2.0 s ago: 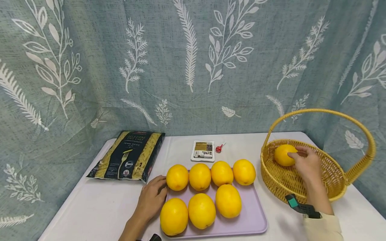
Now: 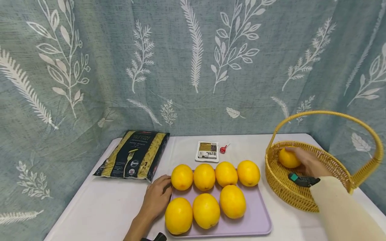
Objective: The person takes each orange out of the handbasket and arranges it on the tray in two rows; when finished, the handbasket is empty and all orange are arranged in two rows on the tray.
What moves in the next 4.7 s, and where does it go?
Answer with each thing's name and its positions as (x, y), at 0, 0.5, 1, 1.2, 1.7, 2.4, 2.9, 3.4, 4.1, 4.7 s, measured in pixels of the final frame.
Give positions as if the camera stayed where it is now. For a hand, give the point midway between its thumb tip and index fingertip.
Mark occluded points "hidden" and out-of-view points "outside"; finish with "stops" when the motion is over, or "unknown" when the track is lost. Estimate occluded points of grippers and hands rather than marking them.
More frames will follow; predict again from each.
orange: (290, 157) (291, 158) (294, 158) (296, 158) (299, 156) (290, 169) (276, 183) (264, 197) (256, 204) (255, 199)
right hand: (280, 150) (281, 151) (281, 152) (282, 152) (285, 148) (279, 160) (264, 173) (252, 186) (244, 191) (246, 187)

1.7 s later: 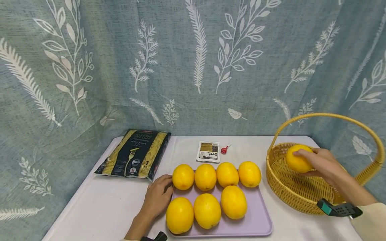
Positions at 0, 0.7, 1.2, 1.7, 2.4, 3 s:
orange: (300, 158) (292, 171) (277, 185) (265, 198) (257, 205) (257, 201)
right hand: (287, 150) (281, 162) (266, 174) (253, 187) (245, 192) (247, 188)

